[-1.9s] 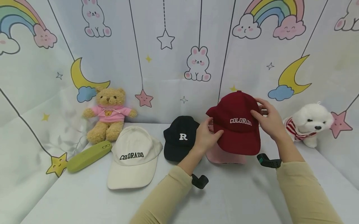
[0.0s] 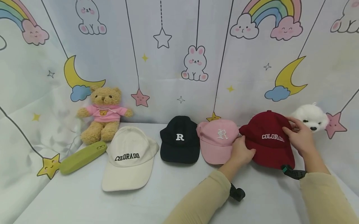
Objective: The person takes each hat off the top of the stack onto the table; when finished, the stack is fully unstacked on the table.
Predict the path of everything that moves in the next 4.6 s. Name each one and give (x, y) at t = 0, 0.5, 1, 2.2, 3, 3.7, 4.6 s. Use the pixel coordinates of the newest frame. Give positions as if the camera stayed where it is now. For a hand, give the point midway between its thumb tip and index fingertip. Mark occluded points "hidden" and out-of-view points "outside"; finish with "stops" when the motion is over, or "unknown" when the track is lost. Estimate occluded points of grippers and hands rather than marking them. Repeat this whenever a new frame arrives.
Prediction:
dark red Colorado cap: (269, 138) (265, 143) (262, 143) stops
right hand: (287, 122) (279, 126) (276, 129) (267, 135) (264, 134) (261, 130) (235, 115)

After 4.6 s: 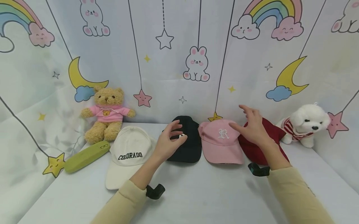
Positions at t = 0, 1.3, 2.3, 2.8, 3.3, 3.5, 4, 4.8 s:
left hand: (184, 129) (157, 132) (129, 141) (117, 146) (111, 152) (111, 154) (113, 156) (112, 160)
right hand: (237, 115) (199, 115) (167, 122) (155, 124) (147, 130) (145, 132) (145, 135) (143, 135)

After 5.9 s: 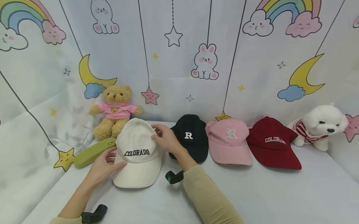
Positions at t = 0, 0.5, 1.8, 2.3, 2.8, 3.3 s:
white Colorado cap: (137, 154) (139, 149) (148, 136) stops
left hand: (121, 155) (124, 151) (134, 137) (135, 140) (135, 140) unknown
right hand: (152, 131) (153, 127) (159, 118) (159, 121) (160, 126) unknown

